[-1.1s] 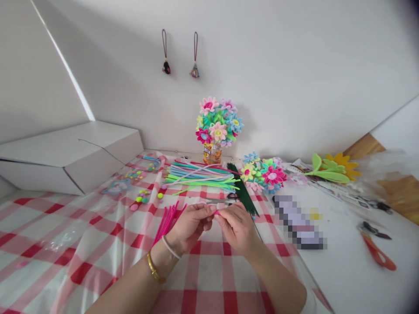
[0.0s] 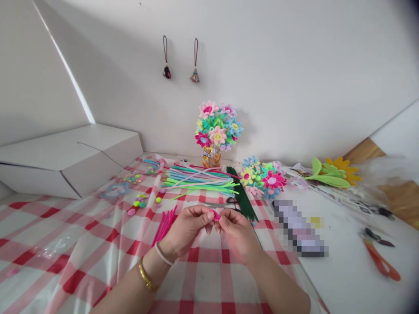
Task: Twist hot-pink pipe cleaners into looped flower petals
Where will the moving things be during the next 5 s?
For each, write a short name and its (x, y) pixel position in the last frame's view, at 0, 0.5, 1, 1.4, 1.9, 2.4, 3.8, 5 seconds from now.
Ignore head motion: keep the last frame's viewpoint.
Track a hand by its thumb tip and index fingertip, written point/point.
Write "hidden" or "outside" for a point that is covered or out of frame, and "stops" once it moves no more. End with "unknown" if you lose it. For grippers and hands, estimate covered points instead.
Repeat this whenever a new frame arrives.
hot-pink pipe cleaner petal: (217, 216) (213, 222) (215, 223) (213, 219) (212, 218) (213, 219) (210, 217) (202, 210)
left hand: (215, 213)/(216, 217) (214, 216)/(213, 222) (215, 215)/(214, 222) (216, 215)/(214, 222) (212, 211)/(211, 215) (214, 215)/(213, 216) (212, 210)/(212, 216) (174, 223)/(168, 221)
right hand: (221, 216)/(221, 221) (217, 221)/(215, 224) (218, 221)/(218, 224) (218, 219)/(218, 223) (215, 219)/(214, 219) (216, 217)/(216, 220) (216, 217)/(214, 217) (208, 208)/(204, 209)

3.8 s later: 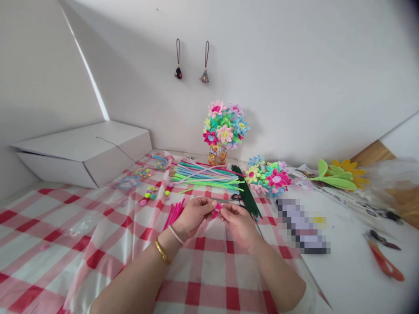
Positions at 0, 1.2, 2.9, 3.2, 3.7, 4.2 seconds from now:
hot-pink pipe cleaner petal: (218, 208) (209, 203) (213, 211) hidden hidden hidden
hot-pink pipe cleaner: hidden hidden (206, 212) (213, 219) stops
left hand: (219, 203)/(219, 209) (182, 215)/(177, 212) (210, 211)/(209, 209) (219, 219)/(216, 218) stops
right hand: (222, 210)/(221, 210) (214, 202)/(210, 203) unknown

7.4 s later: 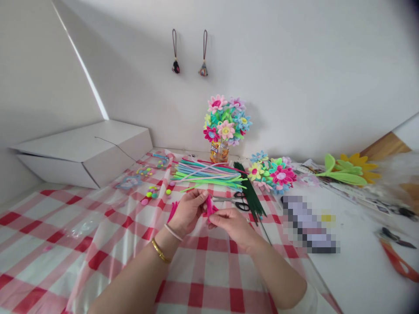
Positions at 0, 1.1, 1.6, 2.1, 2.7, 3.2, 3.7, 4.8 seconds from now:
hot-pink pipe cleaner: (209, 207) (221, 217) (219, 219) (218, 215) (220, 208) (217, 212) (219, 210) (214, 213)
left hand: (210, 193)/(208, 198) (223, 212)/(225, 216) (222, 213)/(227, 216) (223, 214)/(225, 218) (219, 210)/(220, 215) (217, 211)/(217, 219) stops
right hand: (210, 216)/(206, 221) (225, 203)/(221, 202) (223, 206)/(219, 206) (224, 205)/(219, 204) (227, 207)/(228, 186) (225, 207)/(231, 184) (225, 210)/(234, 182) (225, 210)/(226, 189)

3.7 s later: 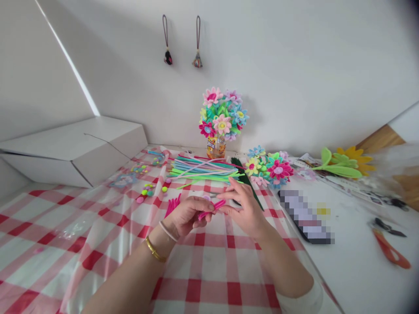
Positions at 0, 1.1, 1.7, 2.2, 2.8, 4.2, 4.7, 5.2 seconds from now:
hot-pink pipe cleaner: (215, 207) (210, 210) (216, 209) (216, 203) (219, 197) (216, 196) (216, 199) (212, 199)
left hand: (213, 208)/(213, 215) (212, 210)/(213, 216) (217, 210)/(219, 216) (214, 201)/(219, 201) (217, 203)/(224, 203) (219, 200)/(219, 201) (219, 200)/(218, 203) (214, 195)/(215, 198)
right hand: (221, 206)/(230, 177) (221, 206)/(221, 185) (222, 206)/(225, 187) (221, 198)/(231, 187) (223, 199)/(231, 192) (221, 201)/(228, 193) (227, 196)/(229, 194) (217, 201)/(216, 199)

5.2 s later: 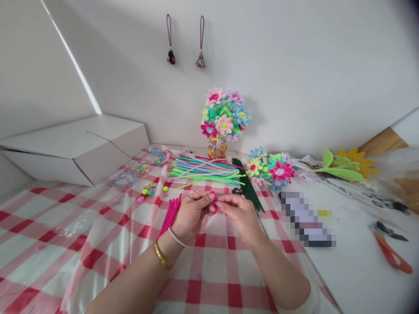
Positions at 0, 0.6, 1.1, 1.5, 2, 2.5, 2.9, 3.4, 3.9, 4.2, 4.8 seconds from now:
hot-pink pipe cleaner: (214, 200) (215, 198) (217, 211) (215, 209) (216, 209) (218, 212) (218, 211) (218, 209) (218, 207) (218, 206) (219, 203)
left hand: (216, 196)/(216, 198) (219, 198)/(216, 198) (217, 206)/(218, 210) (218, 216)/(216, 220) (218, 210)/(216, 215) (219, 211)/(218, 219) (217, 204)/(218, 210) (221, 206)/(223, 210) (219, 203)/(219, 208) (222, 206)/(225, 209) (219, 200)/(220, 204)
right hand: (219, 202)/(218, 199) (220, 201)/(216, 203) (222, 212)/(220, 216) (221, 214)/(217, 217) (220, 211)/(214, 212) (223, 213)/(225, 221) (220, 205)/(220, 209) (223, 202)/(229, 213) (224, 203)/(222, 210) (224, 201)/(231, 211) (223, 199)/(224, 202)

